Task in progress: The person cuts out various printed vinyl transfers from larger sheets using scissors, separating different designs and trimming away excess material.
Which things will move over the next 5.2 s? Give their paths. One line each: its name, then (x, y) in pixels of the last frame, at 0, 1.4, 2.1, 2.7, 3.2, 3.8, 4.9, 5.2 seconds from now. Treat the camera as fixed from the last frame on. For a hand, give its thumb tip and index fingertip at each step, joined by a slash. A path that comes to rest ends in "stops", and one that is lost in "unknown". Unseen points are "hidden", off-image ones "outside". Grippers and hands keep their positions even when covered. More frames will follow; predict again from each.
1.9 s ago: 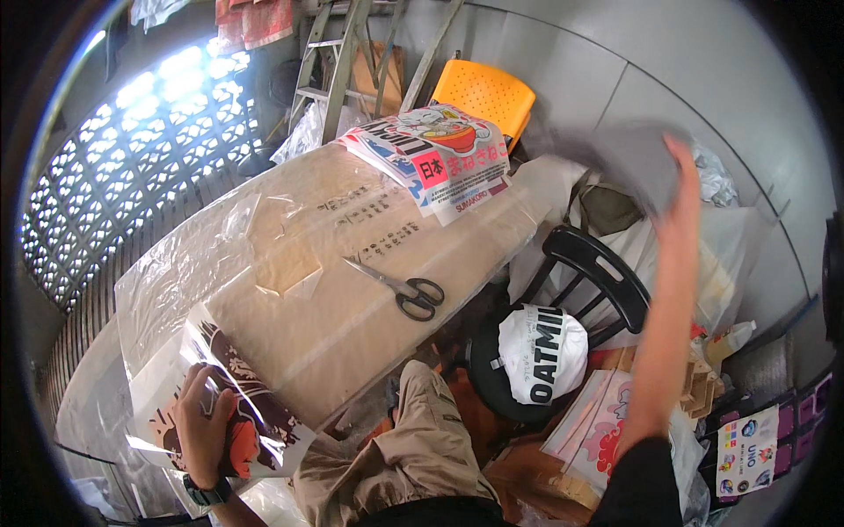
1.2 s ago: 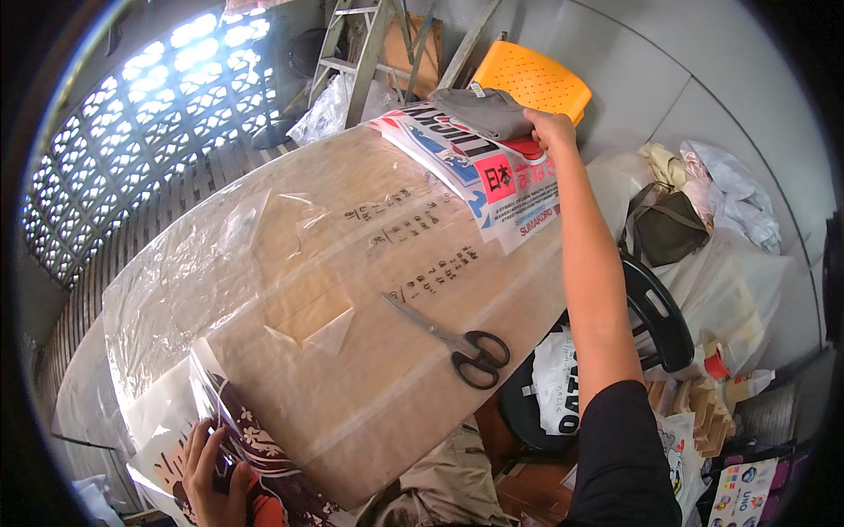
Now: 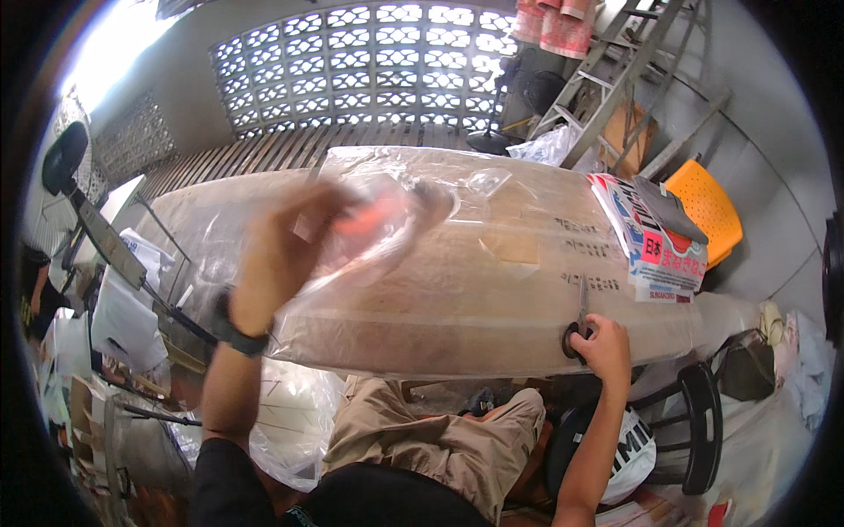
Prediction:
black-handled scissors: (582, 323) (467, 424) (502, 387) (452, 296) (654, 309) (504, 430) (414, 418) (413, 418)
GEISHA printed transfer sheet: (369, 231) (393, 287) (377, 229) (286, 249) (387, 232) (371, 286) (369, 294) (369, 294)
small printed film strip: hidden hidden (433, 277) (424, 273) (582, 298) stops
left hand: (332, 221)/(342, 202) (330, 318)/(322, 275) (316, 256)/(326, 265) (180, 233)/(189, 231) (342, 256)/(341, 246) (356, 334)/(353, 303) (403, 362)/(379, 306) unknown
right hand: (575, 337)/(589, 318) (455, 456)/(456, 431) (474, 419)/(497, 392) (472, 317)/(466, 288) (643, 320)/(656, 296) (504, 438)/(489, 432) (399, 444)/(407, 433) (398, 444)/(407, 433)

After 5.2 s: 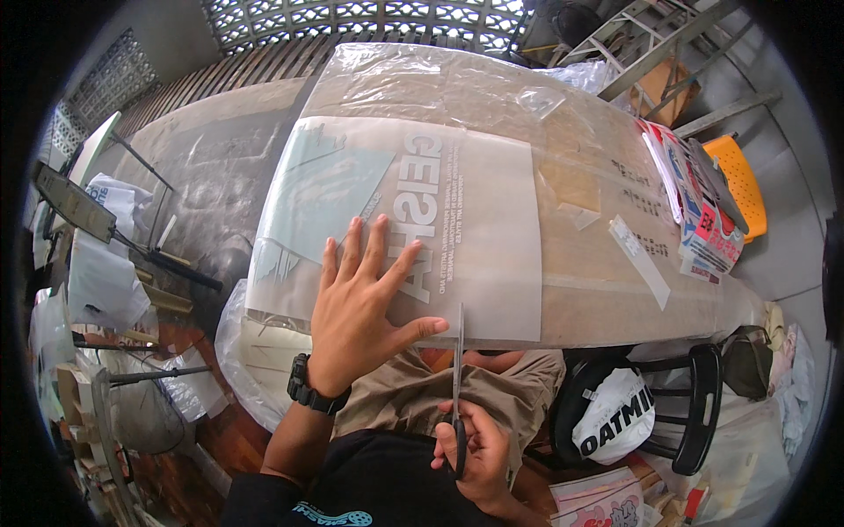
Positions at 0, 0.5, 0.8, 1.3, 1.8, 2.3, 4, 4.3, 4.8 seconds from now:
black-handled scissors: (456, 398) (459, 396) (462, 376) (463, 349) (466, 332) (467, 321) (470, 248) (467, 236) (469, 177)
right hand: (435, 427)/(440, 407) (439, 425)/(460, 384) (441, 406)/(466, 363) (444, 374)/(467, 333) (449, 351)/(467, 316) (452, 336)/(470, 305) (458, 253)/(470, 238) (455, 241)/(468, 225) (454, 170)/(468, 166)

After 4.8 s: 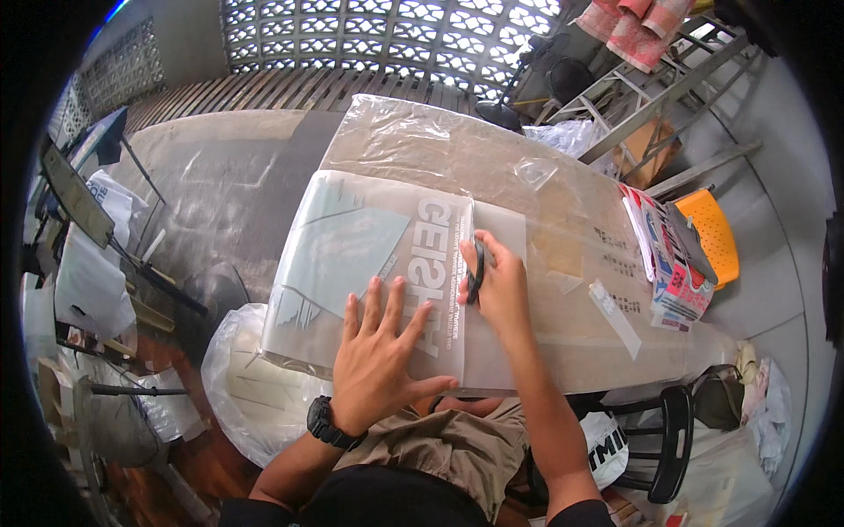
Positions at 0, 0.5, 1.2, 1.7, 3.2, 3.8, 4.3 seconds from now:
black-handled scissors: (472, 245) (531, 297) (498, 430) (465, 443) (451, 437) (457, 400) (458, 346)
GEISHA printed transfer sheet: (393, 269) (380, 270) (370, 230) (362, 240) stops
wide blank film strip: hidden (528, 285) (565, 297) stops
left hand: (452, 384)/(425, 305) (440, 394)/(429, 327) (418, 361)/(413, 306) (430, 362)/(420, 308) (442, 384)/(407, 301) (442, 380)/(412, 303) (439, 376)/(413, 302)
right hand: (462, 240)/(470, 233) (543, 327)/(547, 300) (486, 456)/(486, 432) (466, 466)/(445, 451) (436, 461)/(446, 428) (441, 420)/(457, 385) (448, 355)/(457, 332)

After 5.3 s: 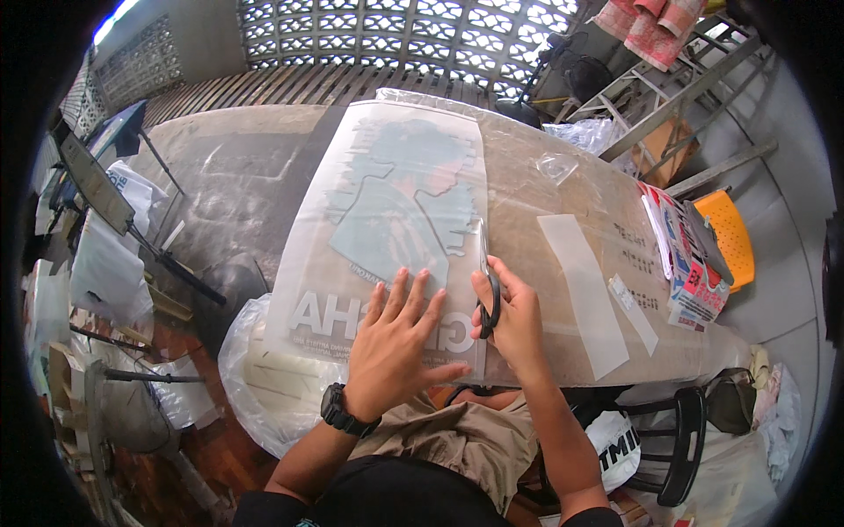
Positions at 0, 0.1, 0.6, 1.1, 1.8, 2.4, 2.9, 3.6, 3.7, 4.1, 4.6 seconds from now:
black-handled scissors: (484, 271) (484, 265) (482, 232) (481, 194) (481, 141) (507, 158) (473, 324) (596, 362) (598, 351) (573, 358) (545, 408)
wide blank film strip: (584, 294) (584, 294) (584, 294) (584, 294) (584, 294) (584, 294) (584, 294) (584, 294) (584, 294) (546, 293) hidden
long thin film strip: hidden hidden hidden hidden hidden (491, 262) (500, 271) (236, 294) hidden hidden hidden
left hand: (464, 368)/(439, 295) (464, 368)/(439, 295) (464, 373)/(439, 296) (462, 375)/(437, 299) (468, 380)/(438, 306) (455, 391)/(431, 326) (441, 355)/(426, 311) (233, 332)/(242, 327) (271, 373)/(261, 365) (312, 384)/(318, 373) (261, 394)/(245, 380)
right hand: (474, 273)/(481, 259) (473, 266)/(481, 254) (473, 229)/(480, 222) (472, 189)/(480, 189) (472, 125)/(471, 141) (496, 144)/(498, 163) (497, 343)/(489, 315) (560, 387)/(576, 361) (574, 370)/(595, 348) (579, 386)/(591, 362) (521, 434)/(533, 405)

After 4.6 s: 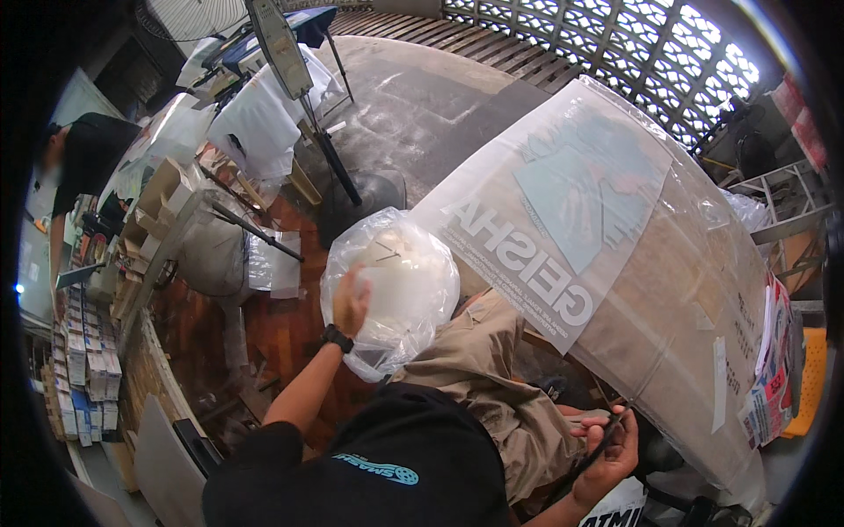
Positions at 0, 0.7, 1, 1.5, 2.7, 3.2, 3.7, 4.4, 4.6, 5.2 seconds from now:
black-handled scissors: (624, 411) (593, 411) (559, 411) (564, 414) (557, 392) (561, 389) (583, 363) (597, 347) (599, 343) (606, 336)
GEISHA printed transfer sheet: (561, 211) (558, 194) (553, 186) (552, 227) stops
left hand: (368, 283)/(362, 264) (558, 286)/(567, 255) (512, 242)/(522, 215) (564, 290)/(580, 241) unknown
right hand: (593, 424)/(613, 406) (548, 435)/(577, 416) (527, 443)/(542, 414) (550, 430)/(538, 410) (536, 400)/(538, 388) (539, 399)/(565, 375) (566, 370)/(587, 352) (581, 353)/(597, 337) (586, 347)/(598, 334) (593, 334)/(607, 324)

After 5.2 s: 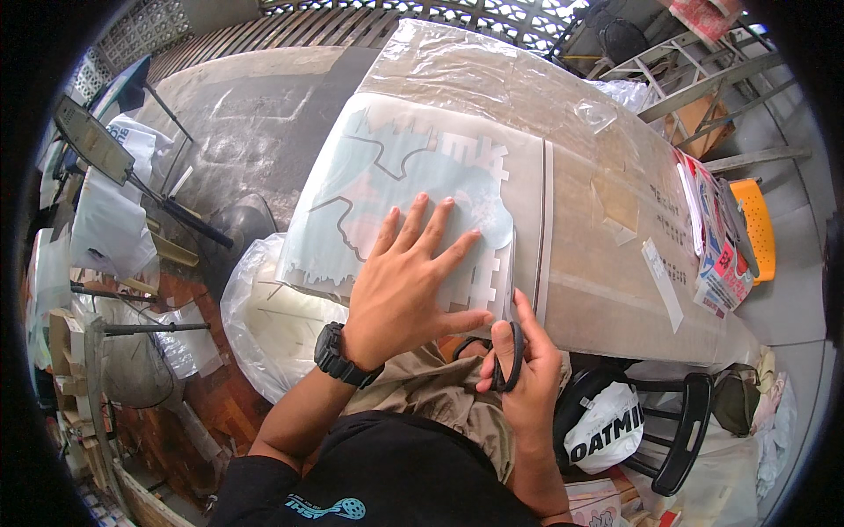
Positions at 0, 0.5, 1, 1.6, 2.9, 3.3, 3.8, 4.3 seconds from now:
black-handled scissors: (512, 314) (514, 302) (517, 275) (523, 177) (521, 232) (553, 336) (487, 389) (476, 397)
GEISHA printed transfer sheet: (414, 204) (414, 204) (414, 204) (414, 204) (425, 187) (399, 194) (417, 178) (409, 174)
left hand: (485, 320)/(472, 233) (482, 315)/(472, 233) (481, 316)/(470, 234) (482, 320)/(468, 238) (278, 317)/(249, 298) (433, 273)/(434, 228) (449, 334)/(450, 241) (446, 291)/(445, 244)
right hand: (494, 326)/(509, 293) (499, 309)/(512, 282) (505, 280)/(509, 262) (513, 164)/(516, 166) (528, 271)/(544, 244) (522, 370)/(533, 342) (479, 431)/(466, 403) (463, 429)/(454, 402)

